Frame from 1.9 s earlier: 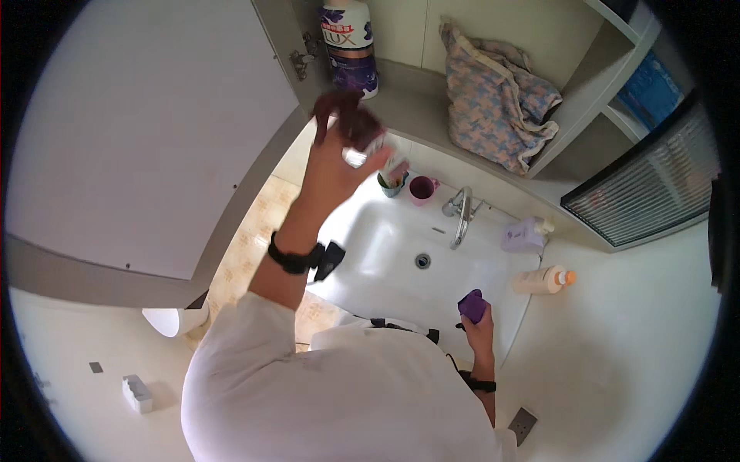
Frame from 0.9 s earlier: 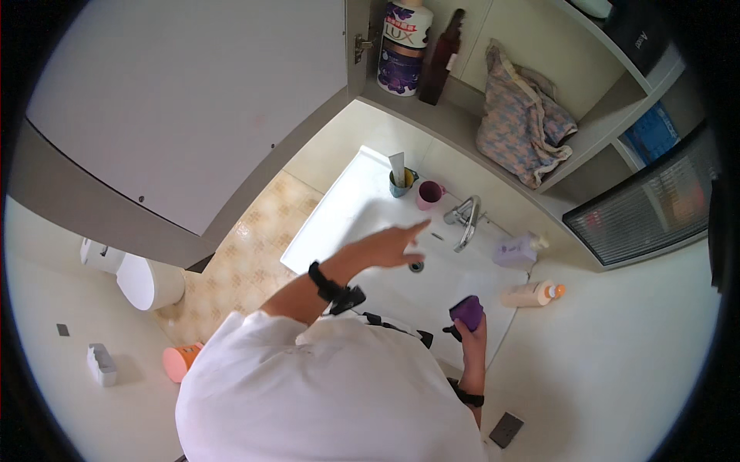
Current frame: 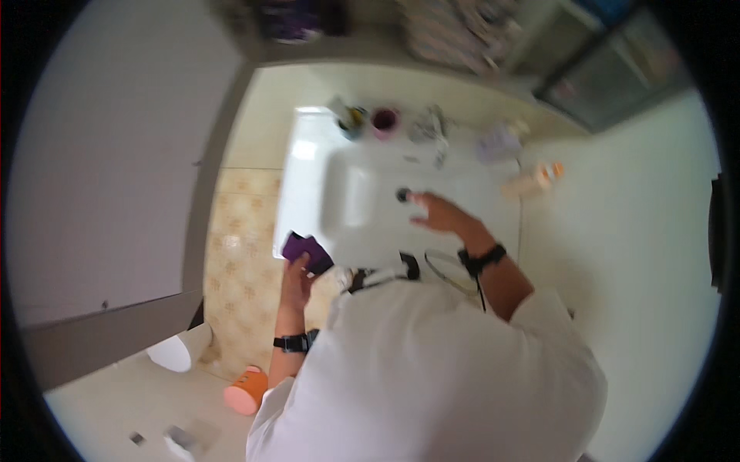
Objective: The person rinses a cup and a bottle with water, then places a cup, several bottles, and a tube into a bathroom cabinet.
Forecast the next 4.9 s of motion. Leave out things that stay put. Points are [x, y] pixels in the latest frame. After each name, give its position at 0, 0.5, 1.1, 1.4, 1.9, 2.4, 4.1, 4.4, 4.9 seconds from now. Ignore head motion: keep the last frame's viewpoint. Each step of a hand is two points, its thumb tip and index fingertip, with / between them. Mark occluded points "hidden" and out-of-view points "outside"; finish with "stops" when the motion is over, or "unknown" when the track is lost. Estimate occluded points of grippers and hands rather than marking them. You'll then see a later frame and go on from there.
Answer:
purple cloth: [306, 253] [346, 247] [325, 269] [330, 256] [289, 278] [292, 274] [378, 215] [333, 229] [314, 212]
peach bottle with orange pump: [531, 182] [534, 179] [512, 180] [525, 131] outside outside stops
lavender pump bottle: [499, 142] [499, 142] [499, 142] [499, 142] [499, 142] [499, 142] [401, 148] [335, 176] [310, 159]
patterned fabric bag: [460, 30] [460, 30] [460, 30] [460, 30] [460, 30] [460, 30] [460, 30] [460, 30] [443, 18]
left hand: [305, 256]/[302, 244] [347, 251]/[343, 237] [325, 273]/[318, 260] [331, 259]/[327, 247] [290, 281]/[286, 268] [292, 275]/[288, 263] [386, 227]/[363, 167] [342, 224]/[318, 176] [321, 199]/[296, 162]
right hand: [413, 221]/[409, 197] [513, 182]/[544, 182] [514, 178]/[532, 170] [541, 127]/[552, 111] outside [365, 31]/[396, 2] [413, 177]/[417, 104] [425, 69]/[424, 36] [464, 15]/outside

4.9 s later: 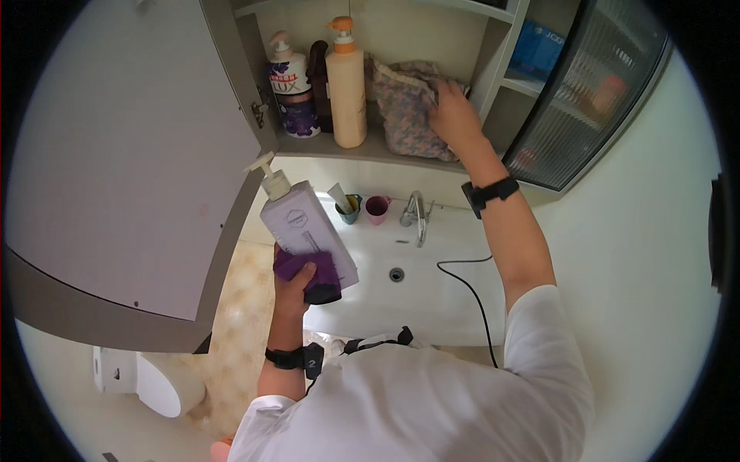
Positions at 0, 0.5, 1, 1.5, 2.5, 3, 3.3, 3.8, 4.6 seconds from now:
purple cloth: [309, 275] [353, 226] [389, 128] [386, 147] [290, 362] [301, 333] [335, 308] [316, 329] [316, 336]
lavender pump bottle: [306, 231] [350, 184] [381, 90] [381, 90] [380, 107] stops
patterned fabric bag: [416, 110] [418, 111] [431, 120] stops
pink cup: [377, 209] [377, 209] [377, 209] [377, 209] [379, 205] [418, 232] [503, 183] [499, 137] [493, 150]
left hand: [315, 264]/[297, 234] [361, 215]/[325, 187] [400, 130]/[354, 106] [395, 146]/[378, 122] [290, 355]/[277, 344] [303, 329]/[299, 315] [339, 302]/[337, 288] [317, 325]/[312, 311] [317, 331]/[312, 319]
right hand: [432, 105]/[440, 77] [447, 102]/[437, 78] [454, 120]/[451, 103] [493, 185]/[495, 174] [381, 219]/[381, 210] [432, 255]/[432, 246] [507, 198]/[512, 188] [479, 136]/[482, 133] [491, 158]/[510, 149]

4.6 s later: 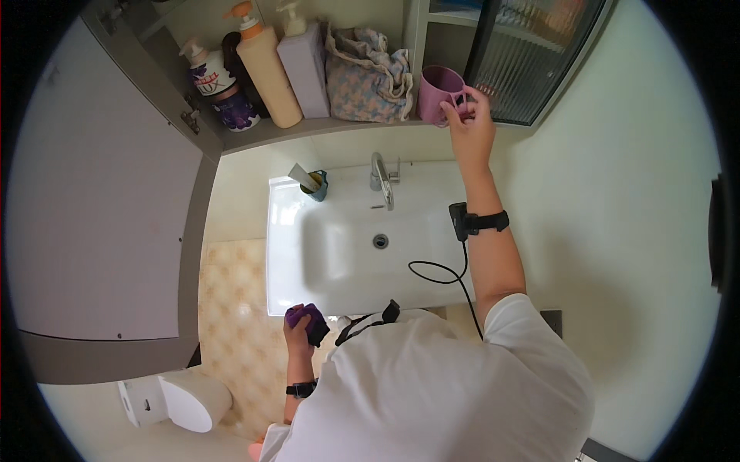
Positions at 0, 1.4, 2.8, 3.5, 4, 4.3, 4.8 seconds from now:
purple cloth: [309, 322] [326, 270] [441, 261] [478, 253] [551, 176] [521, 134] [487, 33]
teal cup with white tube: [314, 186] [314, 186] [313, 208] [431, 20] [511, 120] [487, 65] outside
left hand: [309, 317]/[301, 306] [329, 264]/[329, 241] [325, 217]/[300, 186] [460, 2]/outside [511, 113]/[492, 52] [499, 43]/[465, 10] [288, 188]/[285, 167]
right hand: [442, 103]/[463, 89] [347, 263]/[340, 226] [432, 258]/[444, 235] [469, 253]/[482, 229] [542, 152]/[551, 129] [506, 92]/[515, 100] [471, 4]/[493, 15]

